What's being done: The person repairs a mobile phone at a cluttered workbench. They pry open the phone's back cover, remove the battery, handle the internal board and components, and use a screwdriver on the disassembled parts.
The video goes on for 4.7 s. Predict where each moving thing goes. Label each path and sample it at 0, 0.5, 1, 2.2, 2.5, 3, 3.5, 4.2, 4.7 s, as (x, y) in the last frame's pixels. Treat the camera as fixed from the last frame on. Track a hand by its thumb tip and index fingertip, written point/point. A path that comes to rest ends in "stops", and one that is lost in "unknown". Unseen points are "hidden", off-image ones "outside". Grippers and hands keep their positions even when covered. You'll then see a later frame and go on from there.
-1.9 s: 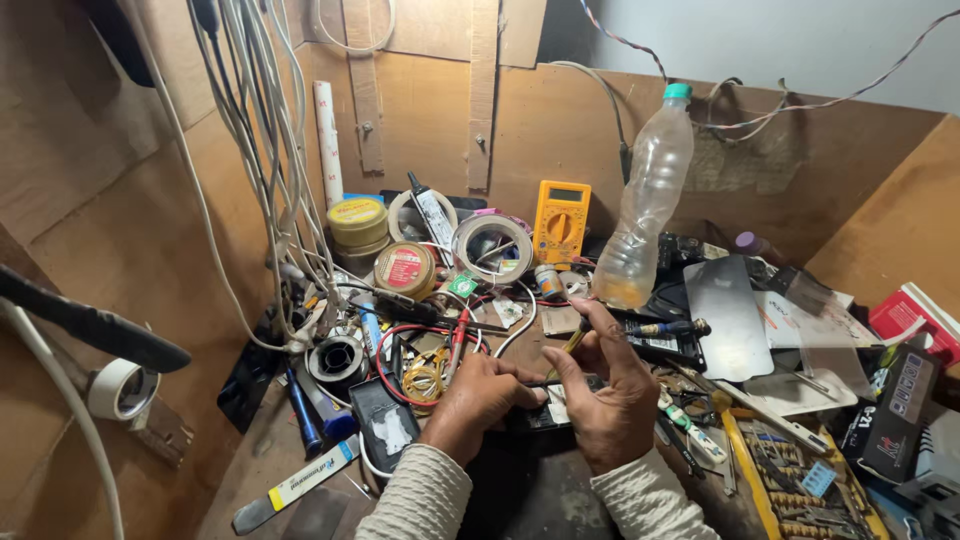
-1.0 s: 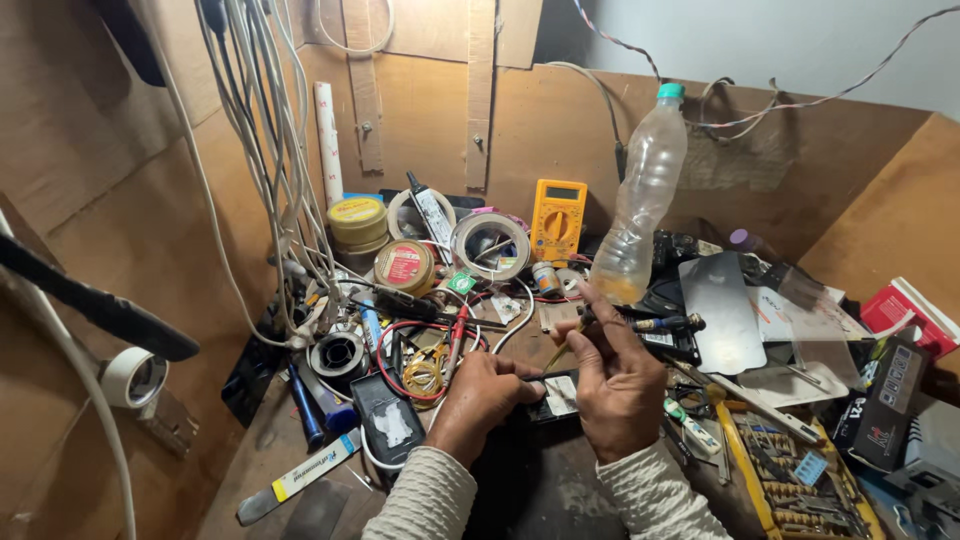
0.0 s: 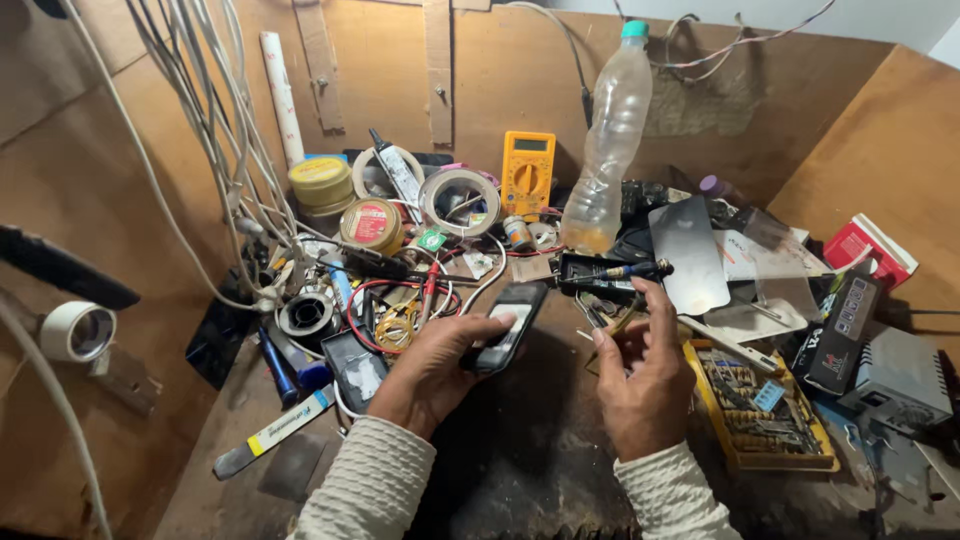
black keypad mobile phone: (507, 328) (510, 350) (496, 391) (531, 401) (536, 395) (532, 387) (532, 378) (532, 370) (536, 361)
thin yellow-green screwdriver: (618, 324) (614, 321) (575, 304) (577, 309) (579, 308) (576, 293) (575, 289) (602, 278) (610, 338)
left hand: (505, 321)/(513, 318) (514, 328)/(503, 293) (503, 349)/(509, 335) (536, 358)/(535, 341) (540, 352)/(539, 339) (537, 343)/(537, 332) (536, 336)/(536, 327) (534, 328)/(533, 322) (530, 315)/(529, 322)
right hand: (602, 333)/(637, 279) (593, 335)/(631, 274) (562, 304)/(609, 253) (554, 321)/(588, 261) (578, 308)/(597, 254) (569, 289)/(586, 246) (576, 279)/(590, 236) (599, 276)/(627, 233) (634, 303)/(655, 297)

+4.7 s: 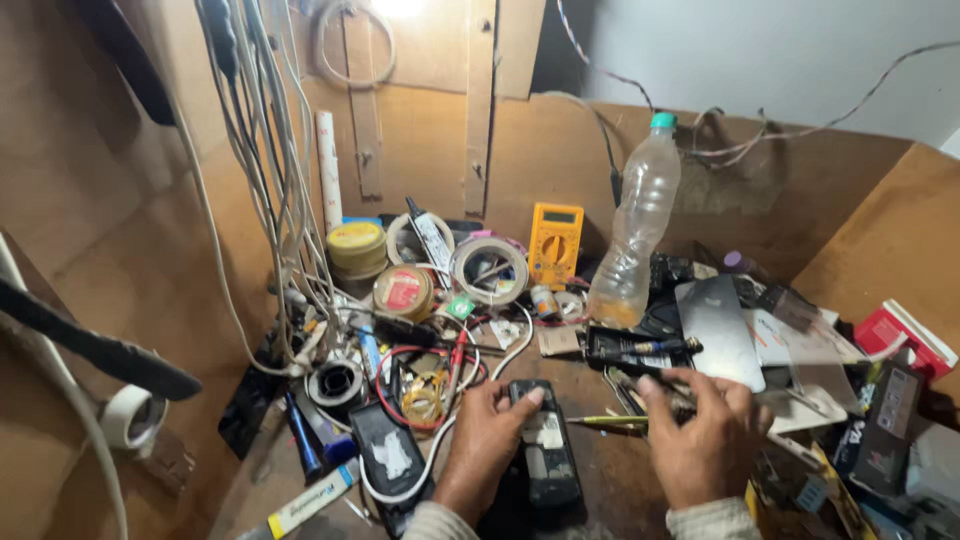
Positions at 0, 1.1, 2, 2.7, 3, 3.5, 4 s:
black keypad mobile phone: (545, 442) (546, 428) (519, 387) stops
thin yellow-green screwdriver: (622, 422) (595, 404) stops
black phone battery with white label: hidden hidden (623, 408) (598, 392) (585, 370) (572, 369) (536, 398)
left hand: (539, 393)/(538, 399) (541, 384)/(537, 392) (495, 350)/(523, 354) (501, 346)/(531, 339) (502, 345)/(533, 347) stops
right hand: (647, 385)/(670, 379) (643, 336)/(697, 336) (615, 402)/(614, 392) (583, 414)/(580, 389) (588, 390)/(590, 352) (573, 397)/(571, 361) (546, 398)/(540, 367)

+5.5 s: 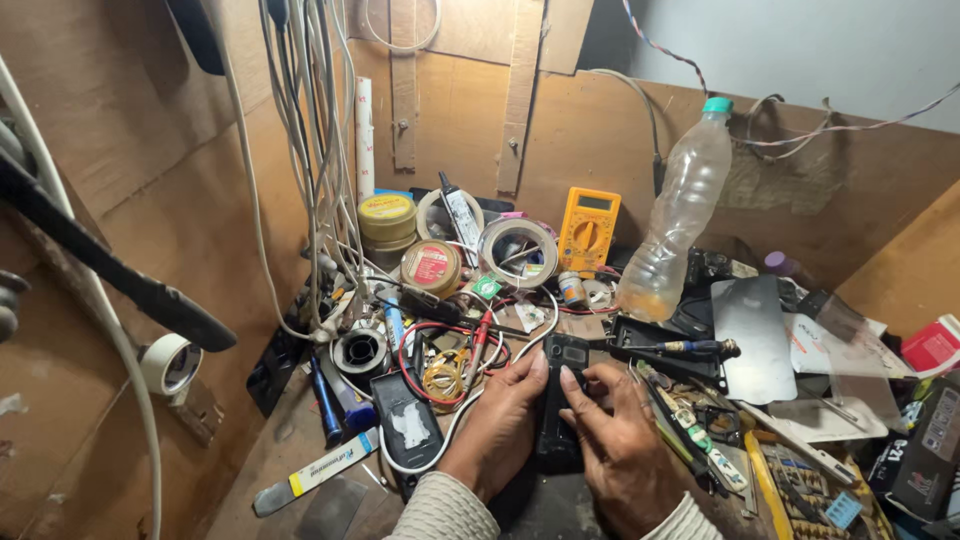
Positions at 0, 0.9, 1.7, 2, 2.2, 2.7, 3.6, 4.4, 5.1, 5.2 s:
black keypad mobile phone: (561, 397) (550, 374) (545, 344) (548, 346) (547, 344) (553, 348) stops
left hand: (543, 356)/(573, 352) (517, 325)/(557, 339) (558, 367)/(523, 304) (562, 371)/(533, 306) (558, 369)/(536, 305) (561, 374)/(541, 309) stops
right hand: (566, 423)/(561, 372) (616, 427)/(615, 407) (584, 459)/(604, 432) (584, 462)/(603, 434) (584, 462)/(604, 435) (585, 465)/(606, 436) (581, 419)/(598, 395) (581, 424)/(598, 395) stops

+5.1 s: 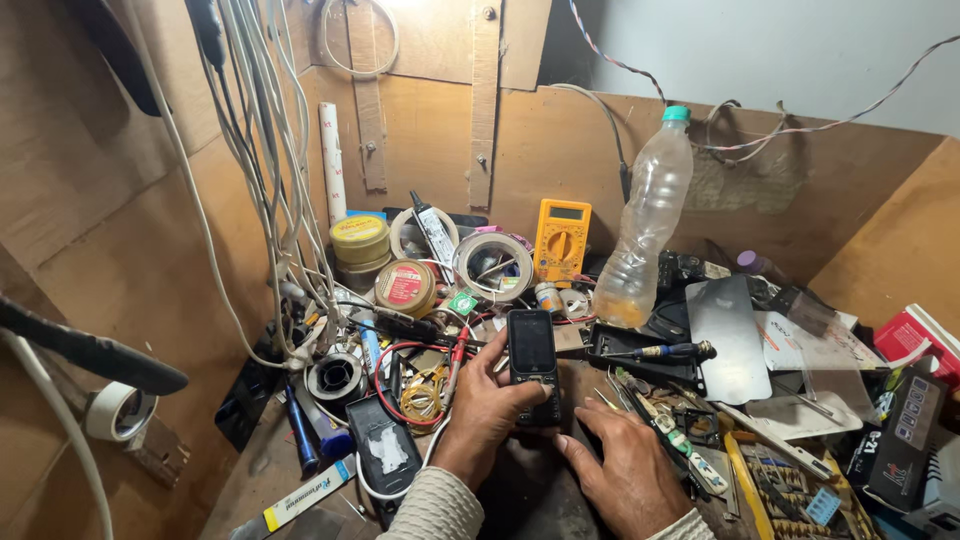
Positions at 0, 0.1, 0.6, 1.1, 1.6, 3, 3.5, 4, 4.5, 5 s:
right hand: (564, 442)/(580, 409) (564, 443)/(581, 408) (565, 444)/(582, 409) (564, 445)/(581, 410) (562, 449)/(579, 411) (598, 409)/(610, 378) (623, 506)/(602, 490) unknown

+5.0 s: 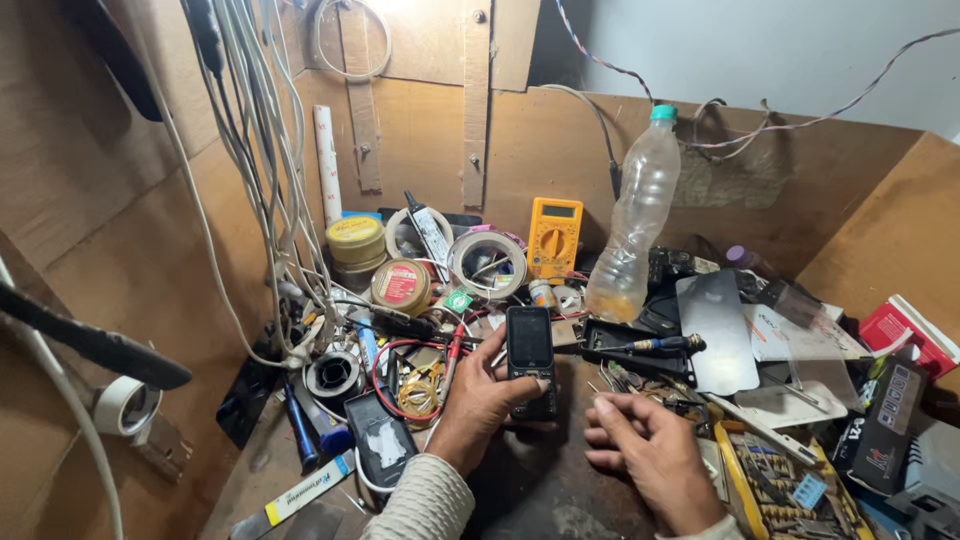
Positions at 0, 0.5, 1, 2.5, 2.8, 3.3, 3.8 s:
right hand: (603, 403)/(594, 400) (565, 387)/(554, 389) stops

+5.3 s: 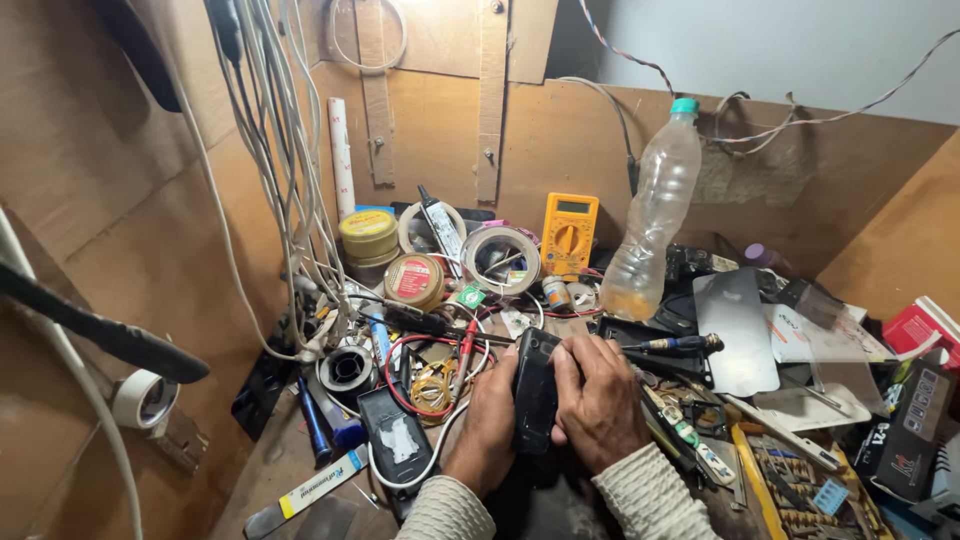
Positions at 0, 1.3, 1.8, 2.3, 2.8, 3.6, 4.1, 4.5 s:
black keypad mobile phone: (535, 391) (542, 388) (559, 378) (563, 376) (541, 384) (530, 385) (531, 387) (544, 396)
thin yellow-green screwdriver: hidden (634, 392) (641, 396) (624, 414) (616, 424) (570, 431) (594, 420) (609, 412)
black phone battery with white label: (534, 402) (540, 400) (548, 384) (557, 371) (536, 374) (527, 374) (525, 365) hidden
left hand: (508, 349)/(546, 369) (549, 379)/(551, 359) (568, 392)/(559, 353) (531, 344)/(548, 346) (489, 313)/(539, 332) (482, 317)/(537, 347) (472, 322)/(522, 346) (494, 321)/(535, 357)
right hand: (560, 354)/(565, 358) (641, 405)/(660, 411) (646, 376)/(645, 367) (609, 387)/(599, 404) (608, 424)/(601, 403) (555, 425)/(556, 404) (572, 415)/(575, 400) (596, 405)/(604, 404)

